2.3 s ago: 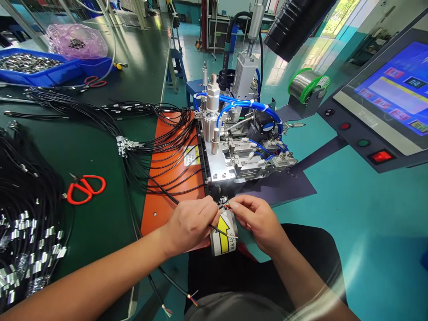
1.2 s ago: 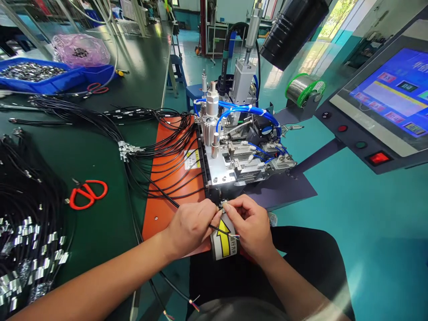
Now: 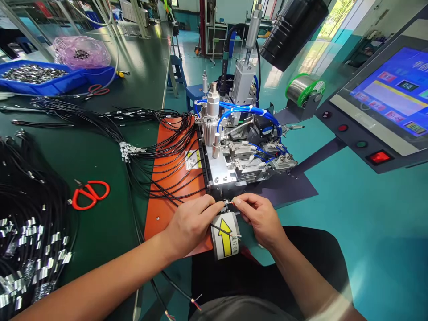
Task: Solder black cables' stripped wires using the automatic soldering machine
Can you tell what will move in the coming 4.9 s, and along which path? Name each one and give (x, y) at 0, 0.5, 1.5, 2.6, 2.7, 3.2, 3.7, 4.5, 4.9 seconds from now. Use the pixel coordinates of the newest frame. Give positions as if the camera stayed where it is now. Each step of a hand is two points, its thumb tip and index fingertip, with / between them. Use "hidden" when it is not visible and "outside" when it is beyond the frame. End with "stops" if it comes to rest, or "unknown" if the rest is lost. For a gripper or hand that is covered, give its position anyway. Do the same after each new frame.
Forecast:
left hand: (218, 222)/(224, 206) (215, 218)/(222, 207) (213, 210)/(220, 205) stops

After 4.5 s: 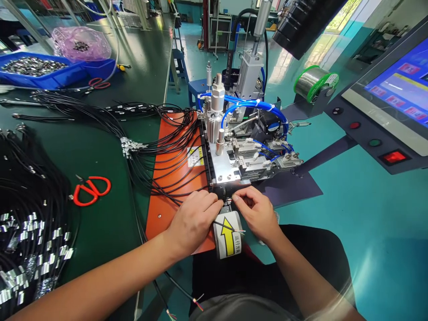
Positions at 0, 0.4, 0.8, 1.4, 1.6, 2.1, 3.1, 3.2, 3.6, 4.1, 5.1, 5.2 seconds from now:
black cable with stripped wires: (221, 225) (222, 224) (221, 228) (220, 230) (219, 238) (219, 251) (230, 209) stops
left hand: (218, 209)/(222, 208) (218, 209)/(222, 208) (217, 212)/(222, 207) (209, 212)/(214, 211) (208, 215)/(215, 210) (208, 229)/(218, 221) (225, 216)/(225, 220) stops
right hand: (236, 196)/(234, 201) (235, 195)/(235, 203) (235, 194)/(236, 204) (234, 194)/(236, 205) (237, 192)/(236, 204) (227, 261)/(220, 262) (246, 215)/(245, 205) (246, 213)/(244, 205) (246, 210)/(241, 207) (242, 213)/(239, 212) (239, 210)/(238, 206) (239, 208)/(239, 206)

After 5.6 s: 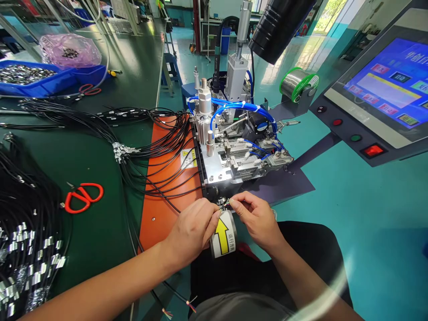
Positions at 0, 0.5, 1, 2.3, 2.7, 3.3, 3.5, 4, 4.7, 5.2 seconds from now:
right hand: (233, 201)/(231, 205) (235, 200)/(232, 205) (236, 197)/(231, 199) (234, 210)/(231, 209) (227, 207)/(225, 211) (242, 207)/(234, 205) stops

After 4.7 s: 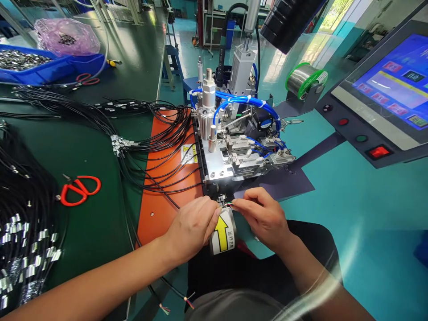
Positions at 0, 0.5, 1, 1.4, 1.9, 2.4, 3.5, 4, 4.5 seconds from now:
right hand: (241, 207)/(232, 205) (243, 206)/(234, 205) (241, 205)/(232, 204) (236, 200)/(237, 207) (241, 203)/(236, 201) (236, 203)/(233, 207) (233, 195)/(230, 205) (237, 196)/(232, 200) (233, 199)/(231, 201)

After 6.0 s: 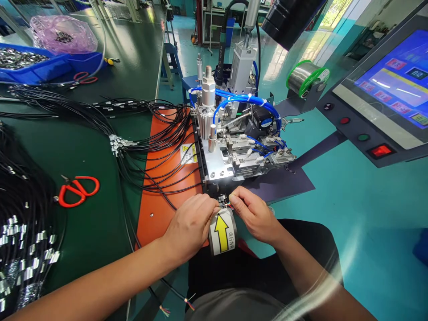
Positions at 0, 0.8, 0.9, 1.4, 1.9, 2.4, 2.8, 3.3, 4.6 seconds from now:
black cable with stripped wires: (221, 204) (220, 198) stops
left hand: (217, 210)/(215, 217) (210, 205)/(219, 202) stops
right hand: (233, 196)/(237, 208) (230, 191)/(231, 200) (231, 191)/(230, 200) (230, 192)/(229, 199) (231, 192)/(229, 199) (230, 192)/(229, 200) (231, 192)/(229, 200) (230, 192)/(231, 201) (230, 195)/(223, 190)

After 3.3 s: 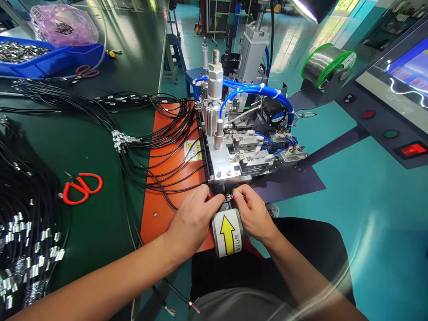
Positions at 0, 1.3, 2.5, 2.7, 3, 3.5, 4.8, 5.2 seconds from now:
black cable with stripped wires: (225, 197) (224, 197) (224, 198) (224, 197) (224, 198) (221, 199) (219, 204) hidden
black cable with stripped wires: (177, 292) (177, 292) (177, 292) (177, 292) (177, 292) (177, 292) (178, 304) (225, 222)
left hand: (213, 204)/(222, 203) (213, 203)/(221, 203) (214, 204)/(221, 202) (213, 204)/(220, 203) (211, 204)/(220, 202) (205, 206)/(215, 206) (218, 223)/(221, 219) (226, 216)/(233, 207)
right hand: (236, 191)/(237, 201) (236, 195)/(229, 190) (233, 191)/(236, 200) (234, 189)/(236, 199) (234, 192)/(235, 199) (236, 191)/(236, 201) outside (233, 229)/(227, 227)

